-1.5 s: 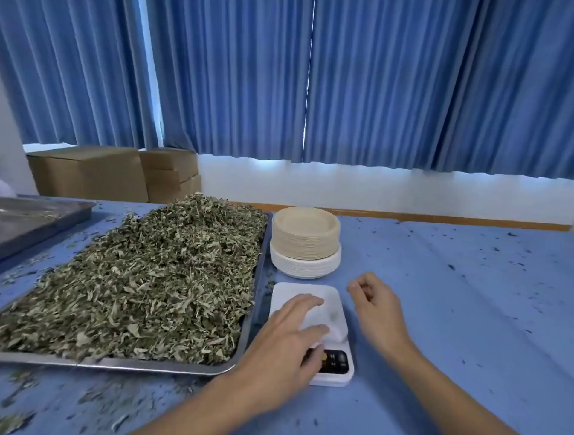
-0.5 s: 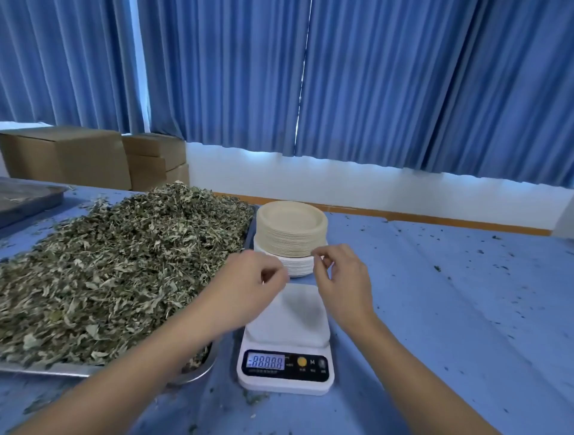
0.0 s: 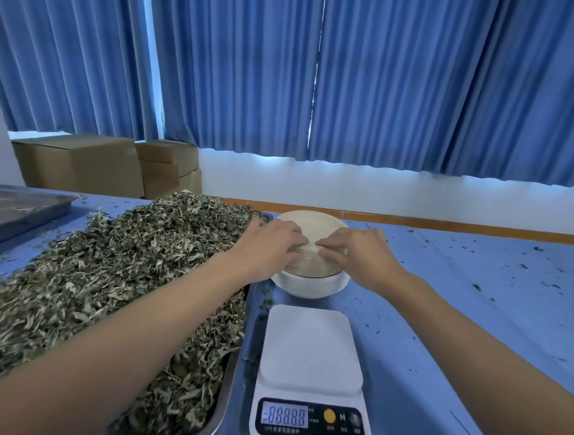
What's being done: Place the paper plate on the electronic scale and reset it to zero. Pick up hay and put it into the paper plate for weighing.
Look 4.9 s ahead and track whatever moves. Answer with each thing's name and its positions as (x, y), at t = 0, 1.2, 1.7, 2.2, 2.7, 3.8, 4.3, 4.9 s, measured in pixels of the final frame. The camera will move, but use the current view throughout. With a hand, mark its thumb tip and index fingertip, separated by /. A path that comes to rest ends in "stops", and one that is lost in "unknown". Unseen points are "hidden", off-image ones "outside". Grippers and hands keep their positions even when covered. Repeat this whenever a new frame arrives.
beige paper plate: (310, 230) (314, 220) (326, 308) (312, 340) stops
handful of dried hay: hidden hidden hidden hidden hidden (224, 308) (225, 307) (295, 329)
left hand: (302, 251)/(309, 241) (302, 220)/(300, 224) (306, 294)/(297, 290) (234, 329)/(239, 299) (216, 324)/(231, 306) (229, 307)/(243, 282) (227, 305)/(240, 280) (315, 324)/(313, 298)
right hand: (320, 246)/(313, 244) (360, 196)/(359, 221) (361, 298)/(349, 304) (360, 298)/(368, 341) (390, 301)/(364, 324) (345, 414)/(342, 348) (367, 382)/(360, 348) (402, 322)/(397, 310)

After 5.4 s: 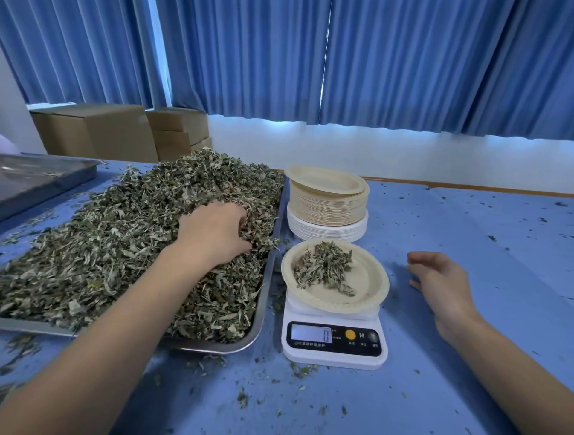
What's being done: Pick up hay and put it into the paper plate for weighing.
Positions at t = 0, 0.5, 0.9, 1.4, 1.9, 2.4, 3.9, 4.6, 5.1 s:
handful of dried hay: hidden hidden (275, 219) (335, 242) (332, 247) (332, 247) hidden hidden hidden
left hand: (253, 245)/(243, 225) (238, 226)/(248, 217) (281, 220)/(283, 210) (367, 252)/(355, 242) (259, 258)/(260, 239) (249, 253)/(262, 246) (212, 237)/(225, 237) (278, 252)/(279, 239) (345, 277)/(344, 259)
right hand: (414, 266)/(410, 254) (412, 267)/(409, 257) (411, 268)/(408, 258) (410, 269)/(405, 259) (407, 269)/(404, 260) (408, 265)/(403, 256) (413, 257)/(403, 252) (408, 261)/(398, 257) (409, 262)/(398, 259)

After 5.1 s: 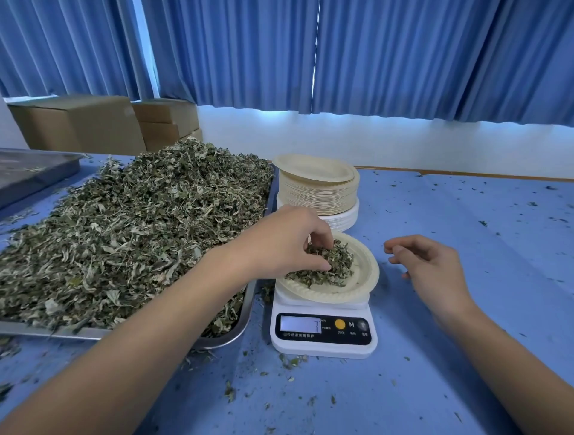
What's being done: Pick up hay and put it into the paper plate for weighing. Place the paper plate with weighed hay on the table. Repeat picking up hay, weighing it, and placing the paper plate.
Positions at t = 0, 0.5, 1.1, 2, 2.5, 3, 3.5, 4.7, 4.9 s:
beige paper plate: (326, 267) (324, 266) (414, 227) (381, 181) stops
beige paper plate: (314, 168) (314, 168) (314, 168) (314, 168) (314, 168) (314, 168) (312, 167) (324, 265) (324, 265)
handful of dried hay: (322, 265) (317, 261) (413, 221) (378, 179) stops
left hand: (334, 266)/(333, 248) (291, 242)/(279, 240) (378, 225)/(374, 223) (372, 187)/(367, 188) (407, 177)/(424, 173) (280, 174)/(287, 193) (293, 171)/(295, 175) (234, 259)/(242, 234) (224, 256)/(241, 241)
right hand: (399, 249)/(389, 247) (375, 250)/(375, 254) (454, 230)/(455, 230) (406, 193)/(403, 194) (405, 184)/(401, 178) (366, 220)/(362, 219) (363, 246)/(358, 248) (374, 243)/(367, 244) (374, 243)/(367, 244)

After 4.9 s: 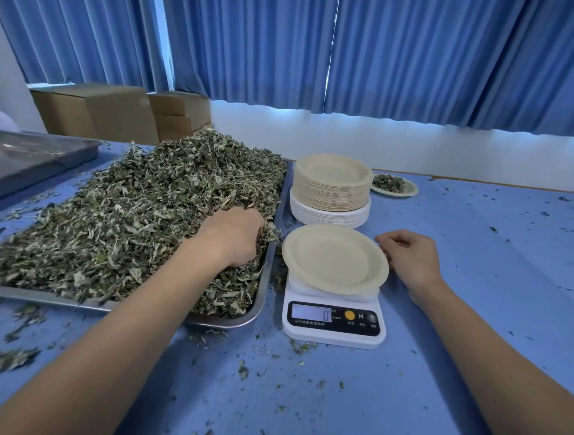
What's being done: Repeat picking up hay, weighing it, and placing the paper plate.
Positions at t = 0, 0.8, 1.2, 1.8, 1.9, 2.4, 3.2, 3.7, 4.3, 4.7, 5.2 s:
handful of dried hay: hidden hidden hidden (291, 183) (312, 199) (318, 244) stops
small clump of dried hay: hidden hidden hidden hidden hidden hidden (264, 232) (298, 196) (352, 270) stops
left hand: (240, 244)/(255, 231) (244, 273)/(262, 230) (234, 219)/(260, 198) (269, 187)/(296, 159) (296, 201)/(320, 174) (279, 217)/(283, 204) (259, 238)/(264, 219) (301, 205)/(299, 203) (282, 221)/(285, 207) (262, 241)/(269, 236) (285, 221)/(283, 229)

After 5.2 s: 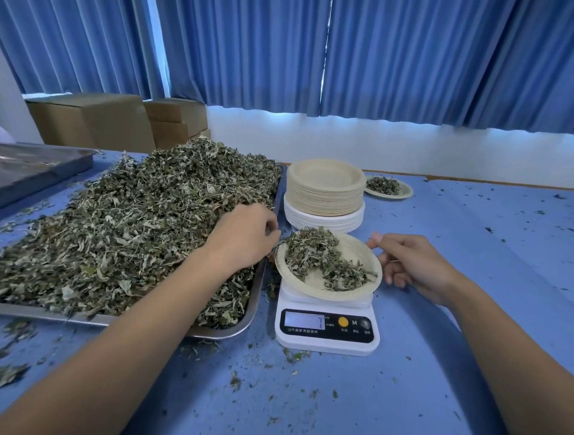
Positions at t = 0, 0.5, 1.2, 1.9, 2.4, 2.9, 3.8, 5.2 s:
beige paper plate: (329, 265) (365, 252) (412, 217) (406, 215) (399, 214) stops
beige paper plate: (326, 176) (326, 176) (326, 176) (326, 176) (326, 176) (323, 174) (325, 172) (326, 261)
handful of dried hay: (310, 250) (348, 236) (404, 205) hidden hidden hidden hidden (390, 208)
small clump of dried hay: (346, 275) (386, 263) (421, 224) hidden hidden (410, 219) stops
left hand: (277, 228)/(276, 236) (327, 226)/(327, 217) (409, 217)/(400, 221) (404, 194)/(418, 178) (304, 228)/(308, 224) (307, 194)/(304, 184) (320, 187)/(323, 192) (254, 252)/(258, 228)
right hand: (371, 237)/(366, 252) (400, 244)/(391, 242) (438, 215)/(436, 216) (408, 177)/(394, 170) (328, 191)/(324, 185) (328, 192)/(325, 187) (325, 185)/(334, 196) (399, 245)/(376, 237)

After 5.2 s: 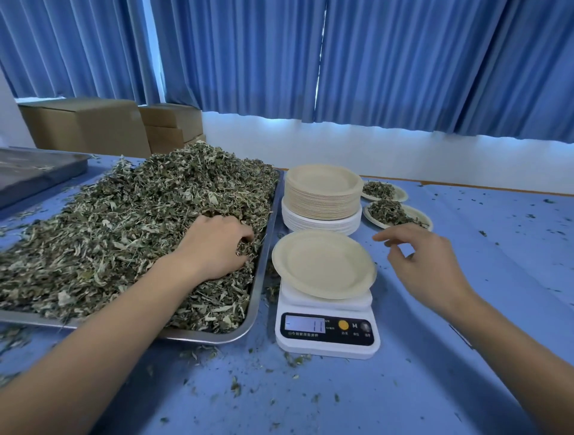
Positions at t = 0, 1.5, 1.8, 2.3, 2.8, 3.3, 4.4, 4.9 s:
beige paper plate: (324, 263) (324, 263) (324, 263) (324, 263) (324, 263) (324, 263) (456, 198) (435, 196)
handful of dried hay: hidden (324, 255) (320, 262) (320, 262) (320, 262) (320, 262) (454, 200) (436, 197)
left hand: (252, 255)/(256, 232) (339, 255)/(342, 236) (311, 226)/(313, 213) (238, 248)/(245, 230) (241, 218)/(249, 211) (268, 226)/(276, 217) (426, 182)/(423, 180) (422, 191)/(424, 198)
right hand: (396, 248)/(374, 239) (403, 264)/(385, 268) (403, 264)/(385, 267) (402, 265)/(384, 266) (402, 264)/(384, 266) (385, 245)/(378, 245) (485, 209)/(483, 210) (458, 204)/(461, 204)

